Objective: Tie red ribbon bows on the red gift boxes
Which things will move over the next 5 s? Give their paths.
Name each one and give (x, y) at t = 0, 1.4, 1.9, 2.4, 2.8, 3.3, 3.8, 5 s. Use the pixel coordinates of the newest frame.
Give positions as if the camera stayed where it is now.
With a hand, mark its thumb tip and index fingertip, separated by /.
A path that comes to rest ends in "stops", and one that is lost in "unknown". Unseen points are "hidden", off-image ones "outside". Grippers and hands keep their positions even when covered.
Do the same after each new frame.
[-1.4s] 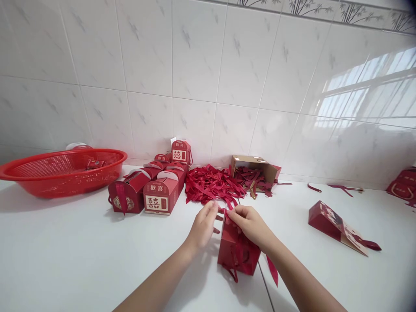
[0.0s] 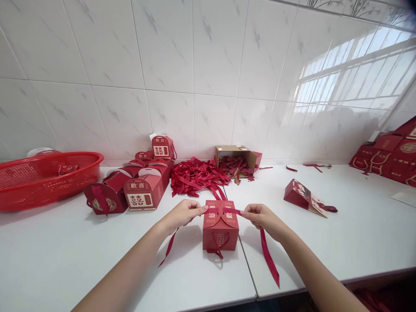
red satin ribbon: (229, 211) (233, 200) (239, 189) (232, 188) (216, 163) (209, 175) (208, 181) (217, 218)
left hand: (210, 207)/(195, 216) (190, 161)/(191, 159) (210, 147)/(208, 148) (205, 142)/(205, 146) (224, 161)/(207, 153) (207, 166)/(209, 155) (179, 176)/(172, 151) (210, 218)/(201, 202)
right hand: (241, 210)/(250, 218) (261, 168)/(258, 166) (249, 138)/(243, 141) (237, 144)/(236, 148) (220, 159)/(216, 164) (216, 170)/(206, 173) (242, 170)/(233, 174) (218, 227)/(222, 206)

